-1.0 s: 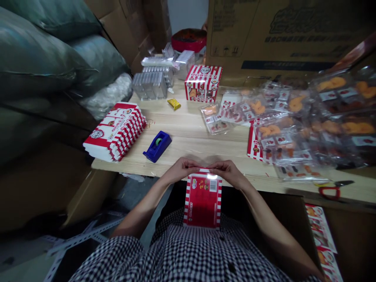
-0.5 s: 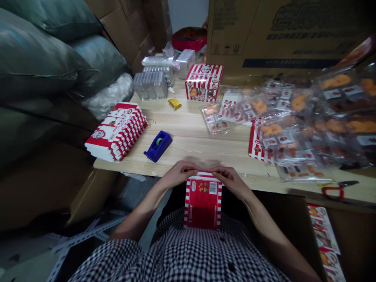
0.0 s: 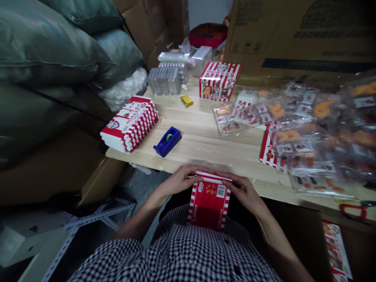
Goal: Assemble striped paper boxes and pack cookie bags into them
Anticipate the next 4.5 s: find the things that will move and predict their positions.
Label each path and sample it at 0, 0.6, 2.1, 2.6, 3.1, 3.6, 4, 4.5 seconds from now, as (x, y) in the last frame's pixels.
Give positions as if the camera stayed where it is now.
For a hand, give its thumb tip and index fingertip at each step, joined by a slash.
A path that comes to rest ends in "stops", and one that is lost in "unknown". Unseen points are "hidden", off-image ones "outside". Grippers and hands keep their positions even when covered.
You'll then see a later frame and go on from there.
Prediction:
red and white striped paper box: (209, 202) (208, 201) (207, 201) (202, 191) (208, 183) (224, 170) (216, 163) (212, 153)
left hand: (204, 179)/(211, 170) (202, 170)/(204, 173) (198, 177)/(205, 172) (191, 169)/(196, 167) (160, 145)/(159, 148) (154, 151)/(156, 152) (155, 157)/(154, 158) (214, 155)/(212, 158)
right hand: (223, 181)/(217, 171) (220, 179)/(214, 170) (215, 180)/(209, 171) (218, 176)/(213, 170) (225, 174)/(224, 168) (248, 173)/(254, 162) (233, 171)/(232, 164) (223, 169)/(220, 168)

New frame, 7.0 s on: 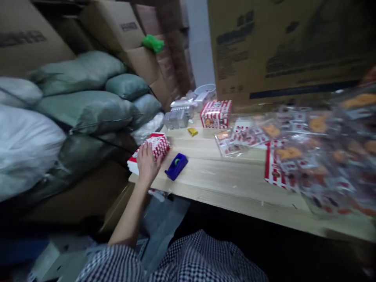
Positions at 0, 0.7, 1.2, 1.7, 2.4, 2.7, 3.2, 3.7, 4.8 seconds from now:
red and white striped paper box: (147, 149) (192, 167) (238, 185) (249, 200) (234, 192) (232, 199) (234, 197) (242, 204) (233, 194)

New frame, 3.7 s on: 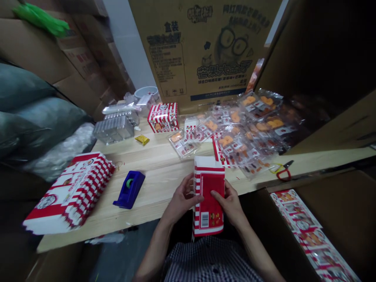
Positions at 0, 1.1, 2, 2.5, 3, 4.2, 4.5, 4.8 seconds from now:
red and white striped paper box: (209, 197) (198, 192) (197, 189) (194, 190) (192, 193) (190, 215) (186, 218) (190, 210)
left hand: (203, 197)/(196, 174) (192, 188)/(190, 173) (189, 202)/(187, 183) (184, 194)/(185, 181) (179, 189)/(179, 180) (167, 196)/(166, 178) (170, 200)/(168, 186) (172, 190)/(174, 183)
right hand: (211, 191)/(214, 181) (200, 194)/(204, 179) (204, 184)/(206, 175) (199, 190)/(206, 176) (196, 196)/(204, 177) (199, 195)/(203, 173) (202, 199)/(200, 183) (198, 188)/(194, 176)

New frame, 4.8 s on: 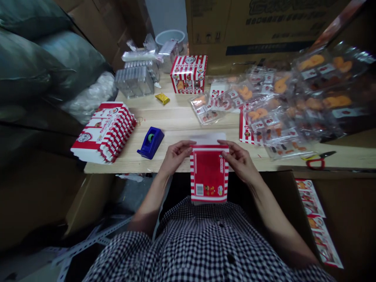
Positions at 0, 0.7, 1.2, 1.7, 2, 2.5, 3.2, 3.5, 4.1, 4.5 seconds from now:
red and white striped paper box: (209, 171) (203, 181) (202, 180) (198, 179) (199, 181) (199, 184) (200, 183) (200, 184) (198, 188) (198, 187)
left hand: (193, 150)/(195, 144) (191, 161)/(192, 160) (192, 158)/(193, 156) (184, 155)/(185, 155) (186, 157)/(188, 156) (185, 157)/(187, 162) (188, 157)/(191, 150) (188, 159)/(193, 156) (193, 161)/(198, 158) (194, 160)/(197, 159)
right hand: (222, 153)/(218, 142) (211, 170)/(210, 155) (212, 174)/(211, 150) (209, 157)/(205, 154) (209, 158)/(206, 155) (210, 160)/(207, 158) (211, 158)/(207, 148) (210, 158)/(206, 156) (205, 162)/(201, 156) (206, 159)/(201, 158)

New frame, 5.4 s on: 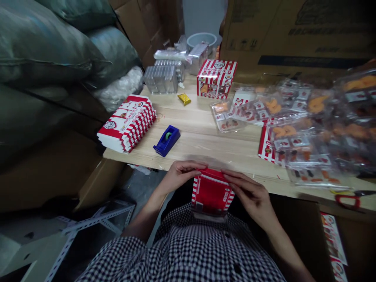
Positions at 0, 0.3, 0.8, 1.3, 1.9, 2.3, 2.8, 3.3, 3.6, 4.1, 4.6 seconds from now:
red and white striped paper box: (212, 193) (209, 185) (213, 186) (209, 183) (212, 177) (223, 171) (219, 164) (215, 178) (220, 171) (230, 169) (236, 165)
left hand: (201, 173)/(206, 168) (202, 166)/(206, 162) (162, 144)/(159, 148) (155, 148)/(156, 151) (163, 161)/(166, 160) (219, 168)/(212, 150) (219, 162)/(200, 137) (229, 162)/(219, 159) (224, 164)/(226, 150) (213, 162)/(218, 164) (220, 166)/(225, 162)
right hand: (232, 185)/(224, 177) (228, 176)/(220, 169) (233, 178)/(228, 171) (230, 175)/(226, 167) (233, 177)/(230, 170) (233, 177)/(229, 169) (235, 176)/(232, 166) (238, 175)/(229, 159) (252, 164)/(249, 154) (263, 166)/(260, 158) (255, 168)/(258, 155)

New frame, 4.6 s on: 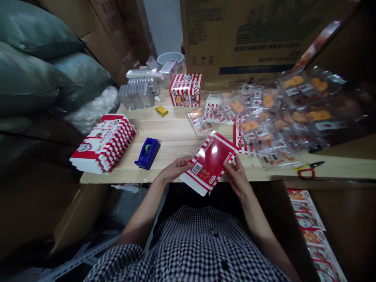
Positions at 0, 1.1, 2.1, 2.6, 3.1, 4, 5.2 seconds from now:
red and white striped paper box: (210, 162) (199, 150) (199, 150) (199, 155) (203, 164) (205, 165) (207, 165)
clear plastic cookie bag: (200, 121) (196, 115) (160, 158) (155, 164) (161, 176) (166, 173) (169, 164)
left hand: (196, 166)/(202, 162) (197, 126)/(200, 120) (149, 169)/(149, 164) (147, 169)/(145, 166) (155, 177)/(155, 171) (162, 175)/(165, 162) (162, 156)/(158, 149)
right hand: (225, 161)/(228, 150) (214, 170)/(209, 167) (196, 164)/(194, 150) (197, 168)/(191, 144) (203, 179)/(192, 152) (204, 179)/(194, 152) (206, 179)/(196, 157)

